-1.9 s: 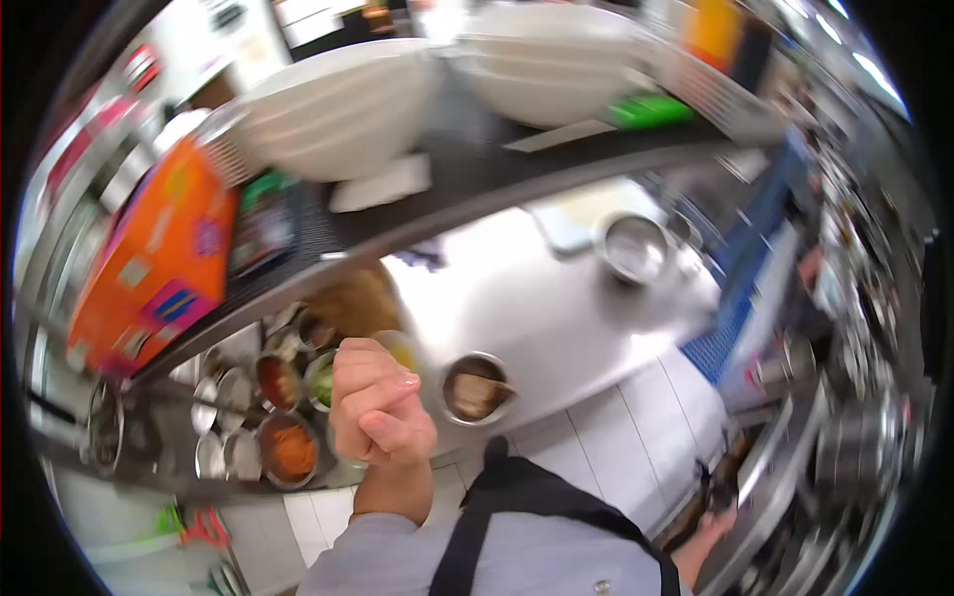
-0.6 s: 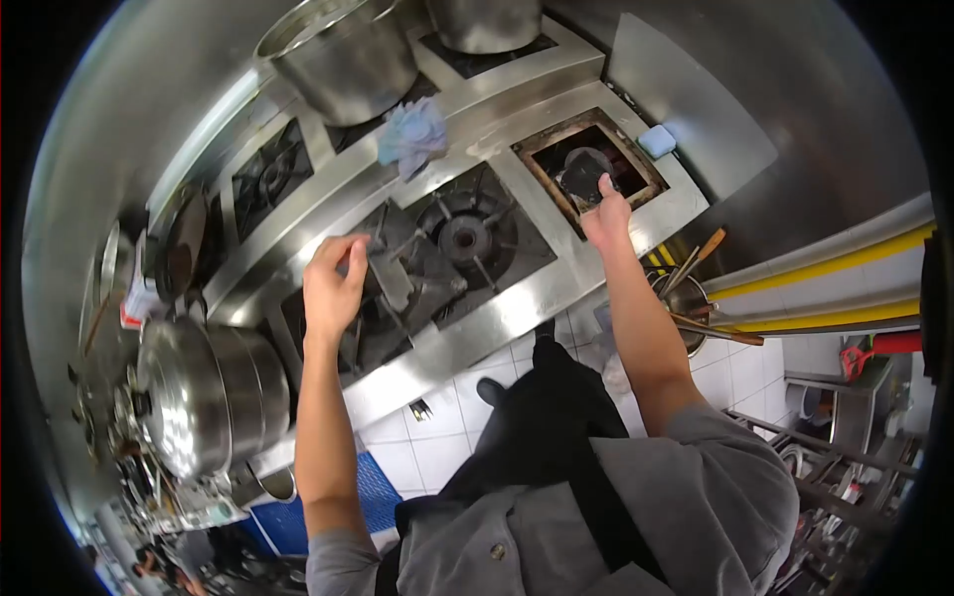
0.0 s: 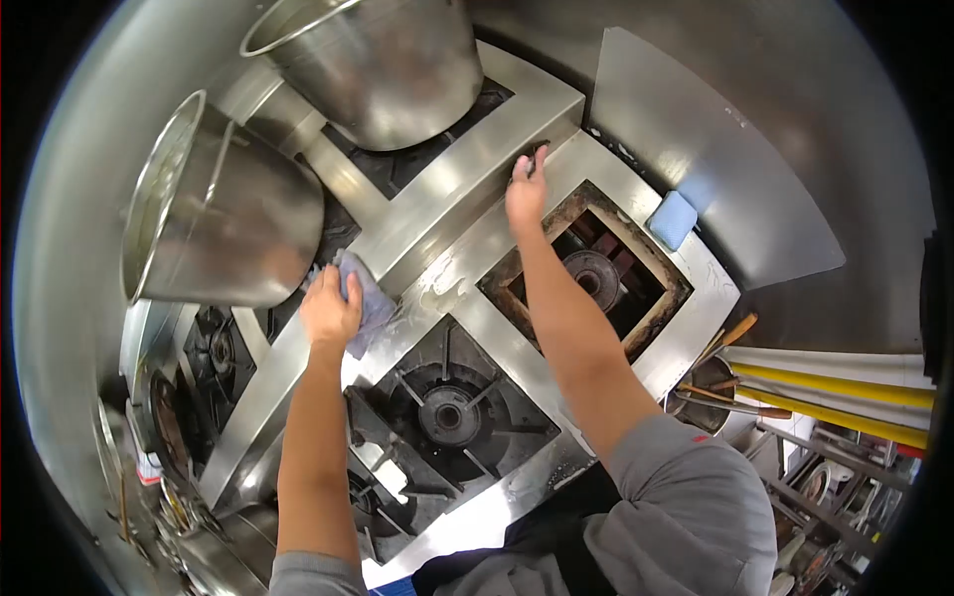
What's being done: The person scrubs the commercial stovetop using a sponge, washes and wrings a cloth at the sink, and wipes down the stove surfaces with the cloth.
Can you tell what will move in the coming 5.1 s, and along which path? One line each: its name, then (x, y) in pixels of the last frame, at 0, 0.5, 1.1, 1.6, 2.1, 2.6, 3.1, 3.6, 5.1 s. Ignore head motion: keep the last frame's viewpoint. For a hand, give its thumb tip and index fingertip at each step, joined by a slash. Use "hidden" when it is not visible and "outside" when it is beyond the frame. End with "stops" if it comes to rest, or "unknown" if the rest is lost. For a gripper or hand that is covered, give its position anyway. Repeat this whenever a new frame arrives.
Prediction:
dark scouring sponge: (532, 153) (538, 156) (546, 151) (538, 155) (493, 201) (494, 194) (539, 152) (524, 163) (504, 179)
right hand: (525, 157)/(541, 150) (522, 163)/(549, 149) (530, 151)/(551, 142) (530, 158)/(544, 152) (478, 209)/(499, 195) (479, 200)/(504, 178) (520, 158)/(548, 142) (501, 163)/(539, 162) (479, 186)/(517, 172)

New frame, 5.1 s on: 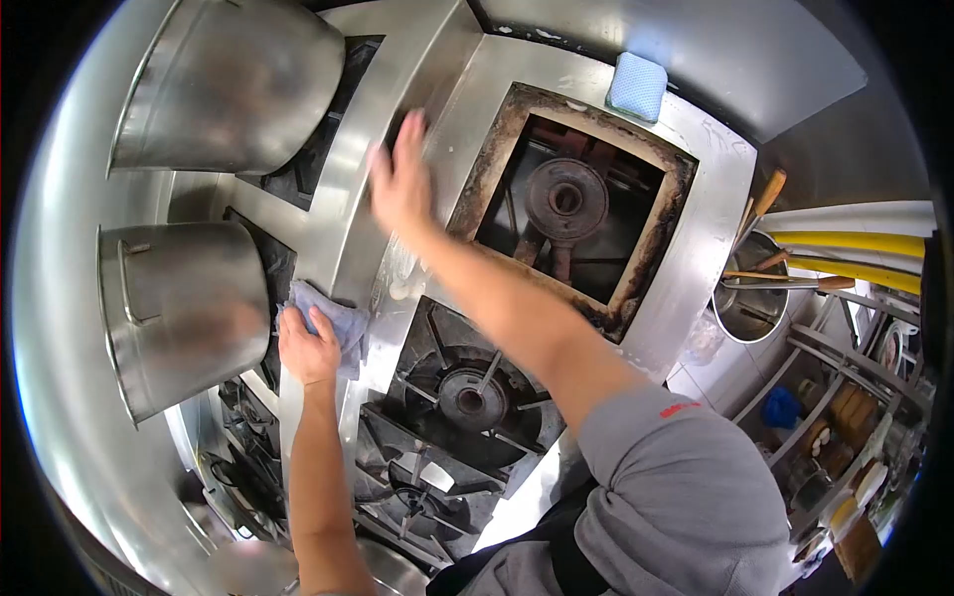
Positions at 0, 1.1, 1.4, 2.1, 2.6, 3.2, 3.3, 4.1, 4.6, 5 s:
dark scouring sponge: (401, 128) (428, 89) (417, 110) (405, 137) (382, 204) (383, 195) (435, 78) (412, 109) (377, 140) (447, 28)
right hand: (374, 151)/(415, 114) (400, 105)/(441, 87) (388, 120)/(432, 97) (371, 152)/(421, 123) (345, 221)/(400, 174) (348, 212)/(403, 174) (399, 90)/(447, 79) (359, 124)/(429, 98) (337, 159)/(400, 125) (410, 44)/(455, 32)

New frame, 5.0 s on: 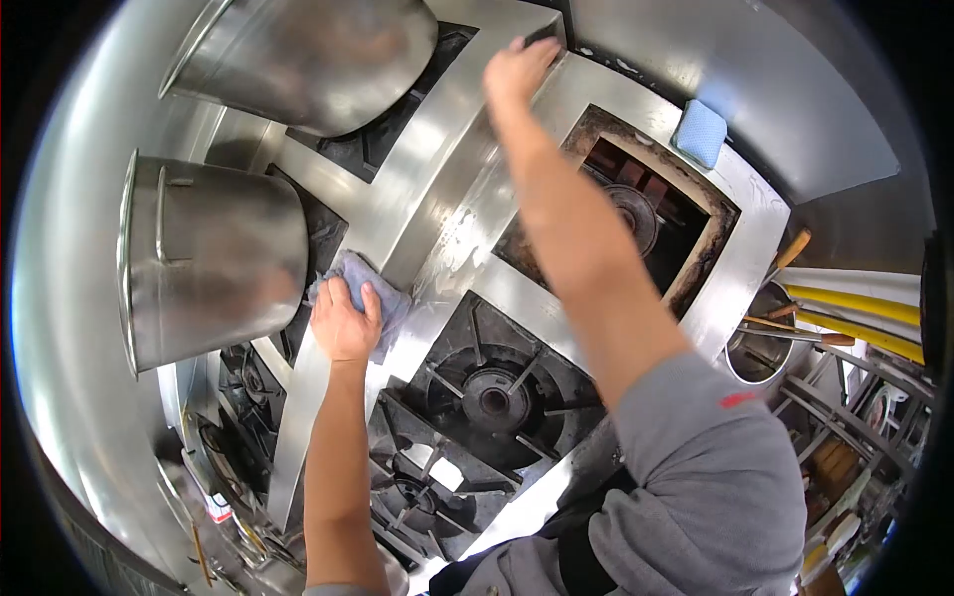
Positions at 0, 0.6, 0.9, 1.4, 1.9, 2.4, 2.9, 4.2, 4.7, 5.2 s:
dark scouring sponge: (544, 39) (518, 72) (527, 53) (524, 73) (554, 41) (509, 106) (436, 222) (538, 68) (482, 143) (504, 107)
right hand: (508, 45)/(549, 44) (492, 70)/(532, 69) (498, 60)/(541, 52) (493, 74)/(538, 68) (523, 37)/(569, 46) (469, 124)/(521, 107) (405, 244)/(454, 207) (524, 66)/(543, 75) (447, 160)/(498, 133) (467, 120)/(520, 98)

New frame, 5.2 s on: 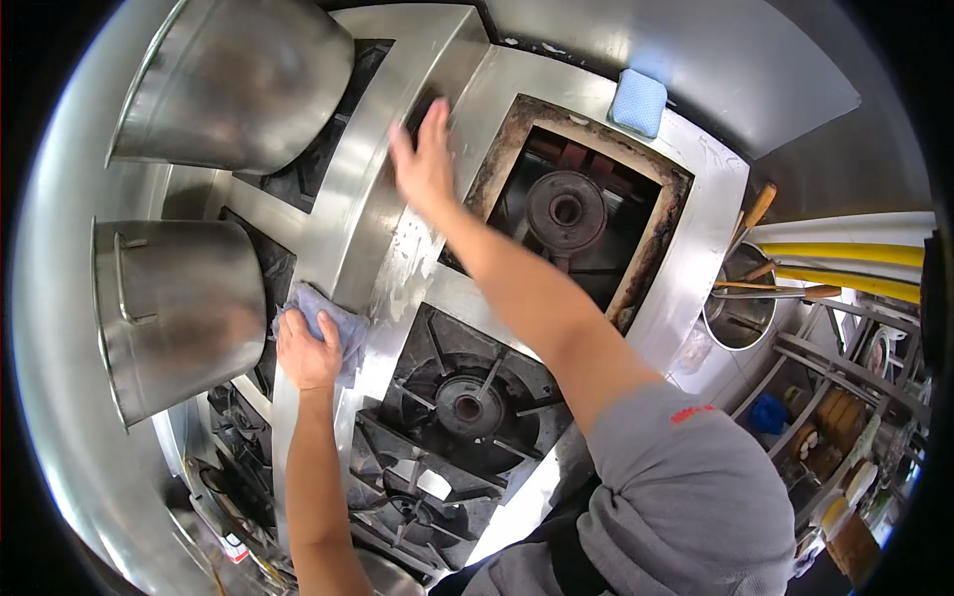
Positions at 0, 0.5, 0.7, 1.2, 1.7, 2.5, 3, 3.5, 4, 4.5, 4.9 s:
dark scouring sponge: (425, 115) (405, 154) (436, 90) (461, 61) (454, 68) (436, 92) (424, 109) (426, 98) (367, 265) (395, 178) (476, 35)
right hand: (389, 134)/(441, 102) (373, 178)/(420, 140) (405, 102)/(452, 89) (432, 60)/(472, 64) (422, 67)/(469, 68) unknown

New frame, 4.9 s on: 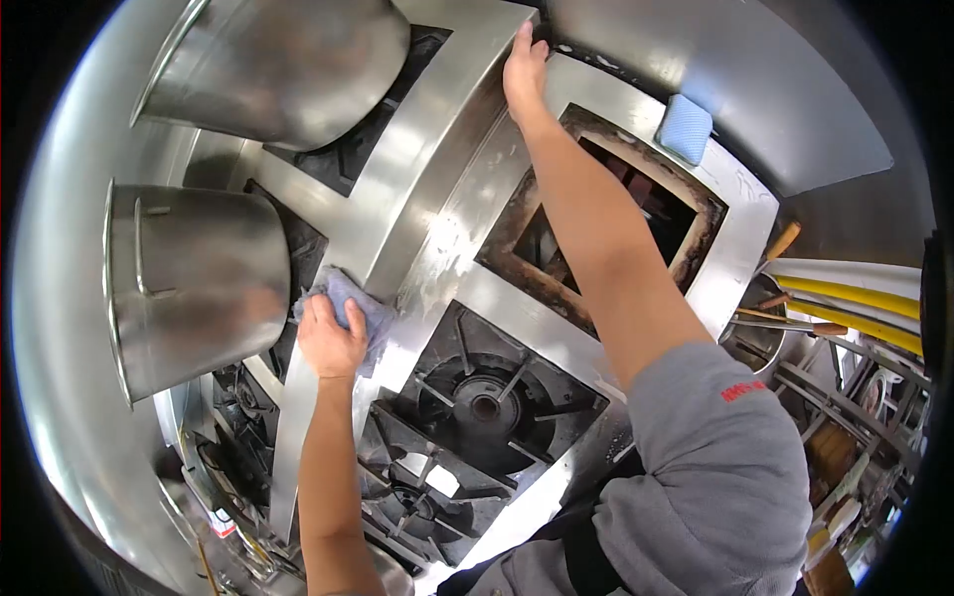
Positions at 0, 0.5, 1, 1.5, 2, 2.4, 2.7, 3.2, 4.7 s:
dark scouring sponge: (538, 39) (503, 87) (514, 70) (467, 128) (491, 93) (527, 55) (408, 250) (416, 218) (829, 436)
blue-grey cloth: (355, 314) (353, 314) (359, 318) (357, 317) (356, 317) (356, 315) (347, 307) (353, 314) (629, 467)
left hand: (349, 299)/(330, 309) (346, 299)/(329, 307) (347, 301)/(331, 308) (345, 301)/(330, 307) (347, 302)/(331, 308) (346, 301)/(331, 308) (346, 303)/(330, 309) (341, 303)/(329, 305) (630, 455)/(621, 423)
right hand: (513, 33)/(534, 48) (470, 81)/(515, 84) (493, 73)/(521, 73) (438, 145)/(484, 116) (461, 96)/(506, 85) (506, 45)/(536, 53) (378, 268)/(425, 232) (376, 229)/(443, 203) (835, 444)/(835, 435)

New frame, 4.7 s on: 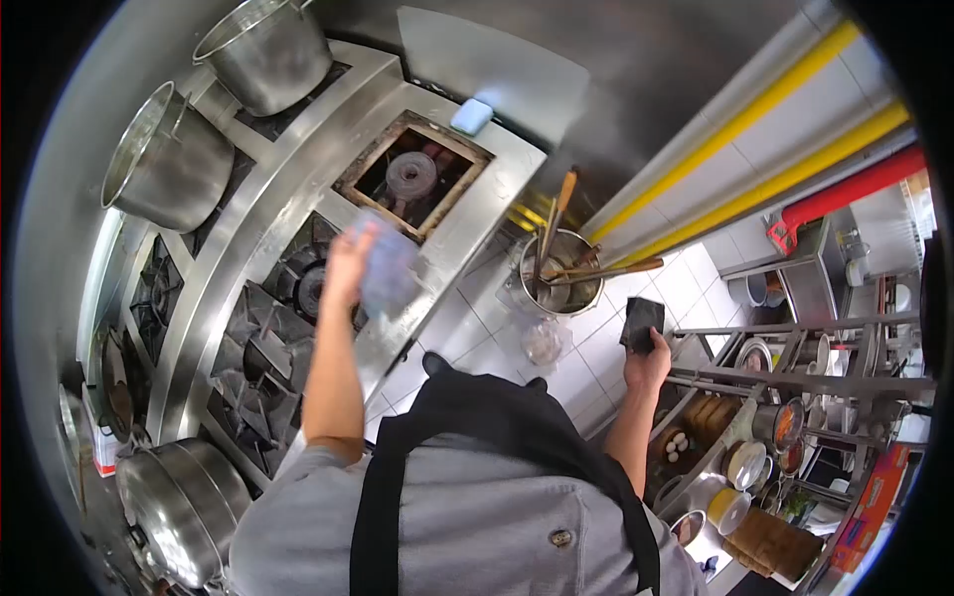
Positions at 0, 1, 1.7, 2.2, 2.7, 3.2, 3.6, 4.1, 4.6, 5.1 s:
dark scouring sponge: (642, 323) (707, 386) (787, 334) (795, 262) (820, 280) (859, 271) hidden hidden hidden hidden
blue-grey cloth: (385, 265) (574, 361) (717, 329) (746, 266) (778, 243) (819, 241) (815, 246) (816, 273) (787, 302) (682, 402)
left hand: (370, 226)/(377, 232) (600, 353)/(583, 343) (735, 333)/(725, 327) (762, 267)/(750, 262) (786, 238)/(777, 236) (823, 241)/(819, 243) (820, 249)/(812, 249) (820, 279)/(812, 282) (789, 301)/(780, 308) (679, 398)/(670, 406)
right hand: (654, 330)/(651, 324) (716, 391)/(713, 385) (793, 339)/(790, 332) (800, 266)/(796, 263) (827, 284)/(825, 283) (863, 275)/(861, 276) (859, 274)/(855, 271) (780, 325)/(769, 323) (729, 315)/(722, 315) (661, 340)/(658, 342)

